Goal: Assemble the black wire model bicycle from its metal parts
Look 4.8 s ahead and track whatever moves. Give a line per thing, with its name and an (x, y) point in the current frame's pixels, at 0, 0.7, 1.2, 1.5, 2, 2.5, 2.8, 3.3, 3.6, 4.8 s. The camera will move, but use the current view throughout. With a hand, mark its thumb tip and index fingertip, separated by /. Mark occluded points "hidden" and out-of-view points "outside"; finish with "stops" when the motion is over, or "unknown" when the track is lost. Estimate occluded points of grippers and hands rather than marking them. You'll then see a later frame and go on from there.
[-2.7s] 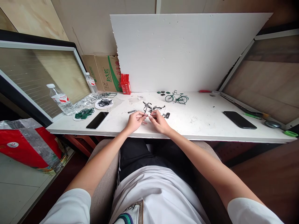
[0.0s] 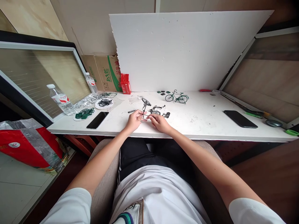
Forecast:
right hand: (149, 117)/(150, 122) (150, 115)/(150, 118) (150, 116)/(152, 118) (150, 116)/(152, 119) (151, 114)/(152, 120) (154, 111)/(155, 118) (150, 116)/(155, 117) (151, 116)/(159, 116) stops

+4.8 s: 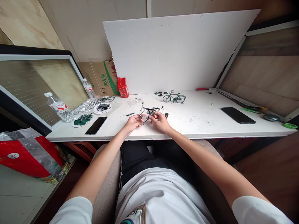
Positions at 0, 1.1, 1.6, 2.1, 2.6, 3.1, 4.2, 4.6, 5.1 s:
black model bicycle frame: (146, 114) (146, 113) (145, 113) (143, 114) (142, 112) (142, 113) (142, 113) (142, 113) (140, 111)
small screwdriver: (150, 116) (151, 116) (153, 114) (156, 111) (158, 109) (173, 109) hidden hidden (172, 112)
right hand: (150, 116)/(156, 119) (149, 116)/(156, 118) (149, 117)/(156, 119) (148, 118)/(155, 120) (158, 107)/(156, 113) (174, 109)/(174, 110) (163, 111)/(164, 112) (162, 110)/(163, 112) (152, 109)/(152, 112)

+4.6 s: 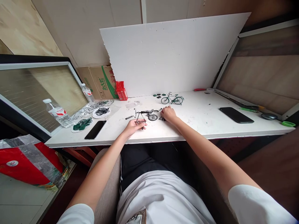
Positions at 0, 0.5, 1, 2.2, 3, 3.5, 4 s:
right hand: (161, 112)/(162, 114) (150, 111)/(151, 115) (144, 117)/(145, 121) (150, 130)/(148, 130) (149, 129)/(149, 129) (150, 123)/(150, 124) (149, 124)/(149, 125)

